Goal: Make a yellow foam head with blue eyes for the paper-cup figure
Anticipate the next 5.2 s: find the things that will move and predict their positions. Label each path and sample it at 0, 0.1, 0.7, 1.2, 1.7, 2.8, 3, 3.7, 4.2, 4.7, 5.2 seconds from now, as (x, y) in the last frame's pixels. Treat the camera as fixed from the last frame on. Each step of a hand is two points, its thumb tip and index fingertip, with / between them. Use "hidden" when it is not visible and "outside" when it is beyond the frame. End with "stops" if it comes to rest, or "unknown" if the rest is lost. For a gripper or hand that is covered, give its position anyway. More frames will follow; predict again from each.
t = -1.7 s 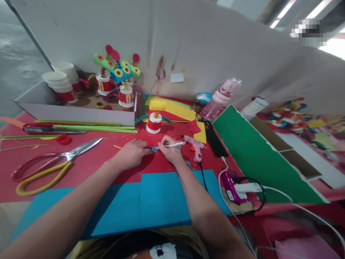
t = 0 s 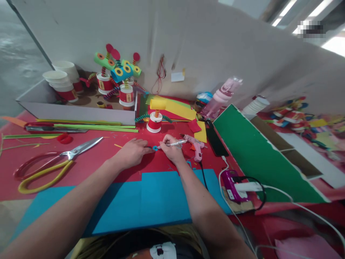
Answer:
left hand: (143, 152)/(153, 151) (144, 152)/(153, 151) (144, 152)/(153, 151) (143, 150)/(153, 150) (143, 150)/(153, 150) (143, 150)/(152, 150) (143, 150)/(153, 150) (143, 151)/(153, 150) (143, 151)/(153, 151) (143, 151)/(153, 151) (135, 144)/(146, 142)
right hand: (161, 142)/(165, 145) (161, 141)/(165, 144) (160, 142)/(164, 145) (160, 141)/(164, 144) (160, 142)/(164, 145) (160, 143)/(164, 145) (161, 143)/(164, 145) (162, 143)/(165, 145) (161, 142)/(165, 144) (160, 142)/(164, 145) (165, 136)/(168, 140)

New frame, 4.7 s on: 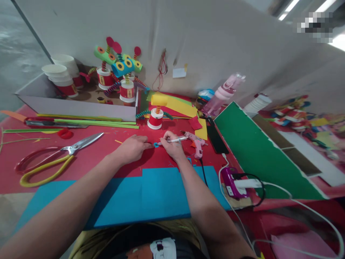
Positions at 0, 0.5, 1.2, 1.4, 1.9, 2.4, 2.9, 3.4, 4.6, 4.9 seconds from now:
left hand: (144, 147)/(154, 147) (136, 140)/(147, 139) (132, 149)/(146, 147) stops
right hand: (161, 138)/(165, 141) (166, 132)/(169, 137) (158, 137)/(162, 143) (158, 139)/(162, 143) (156, 139)/(160, 144) stops

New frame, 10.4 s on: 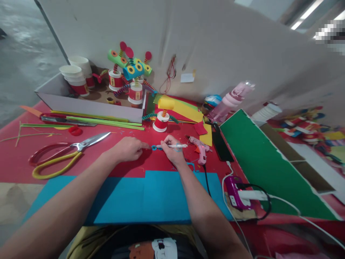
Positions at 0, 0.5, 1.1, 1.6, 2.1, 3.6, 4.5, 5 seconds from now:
left hand: (138, 149)/(150, 149) (138, 149)/(150, 148) (138, 149)/(150, 148) (138, 149)/(150, 148) (139, 149)/(150, 148) (149, 153)/(158, 150) stops

